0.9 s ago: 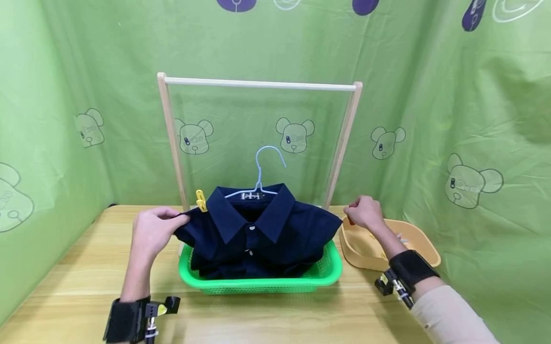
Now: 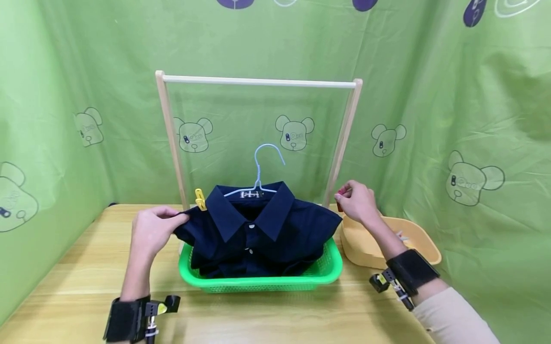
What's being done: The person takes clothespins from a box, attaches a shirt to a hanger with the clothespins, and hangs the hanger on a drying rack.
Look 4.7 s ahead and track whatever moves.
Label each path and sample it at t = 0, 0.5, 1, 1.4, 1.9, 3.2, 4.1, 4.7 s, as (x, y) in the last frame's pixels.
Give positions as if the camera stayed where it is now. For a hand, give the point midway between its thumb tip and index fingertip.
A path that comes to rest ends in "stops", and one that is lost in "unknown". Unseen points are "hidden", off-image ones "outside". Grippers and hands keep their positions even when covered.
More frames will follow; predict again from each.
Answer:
red clothespin: (340, 204) (331, 195) (323, 188) (316, 186) (308, 192) (305, 200) (304, 197) (303, 195)
right hand: (351, 194) (343, 187) (336, 181) (330, 179) (325, 184) (320, 191) (318, 189) (322, 187)

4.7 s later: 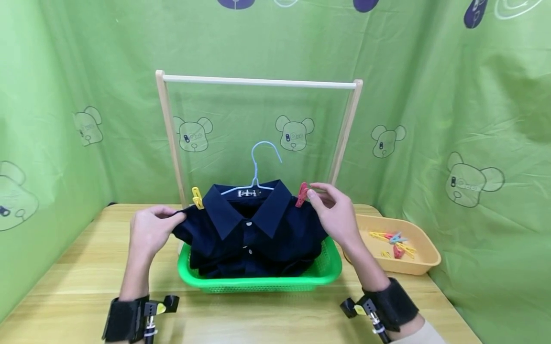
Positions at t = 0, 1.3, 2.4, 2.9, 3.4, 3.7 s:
navy shirt pinned to a blue hanger with a yellow clothespin: (251, 230) (248, 228) (252, 226) (252, 218) (248, 208) (247, 200)
red clothespin: (302, 195) (298, 192) (303, 188) (304, 178) (299, 160) (295, 145)
left hand: (197, 213) (194, 212) (202, 209) (199, 198) (194, 180) (190, 167)
right hand: (321, 188) (336, 208) (340, 205) (354, 196) stops

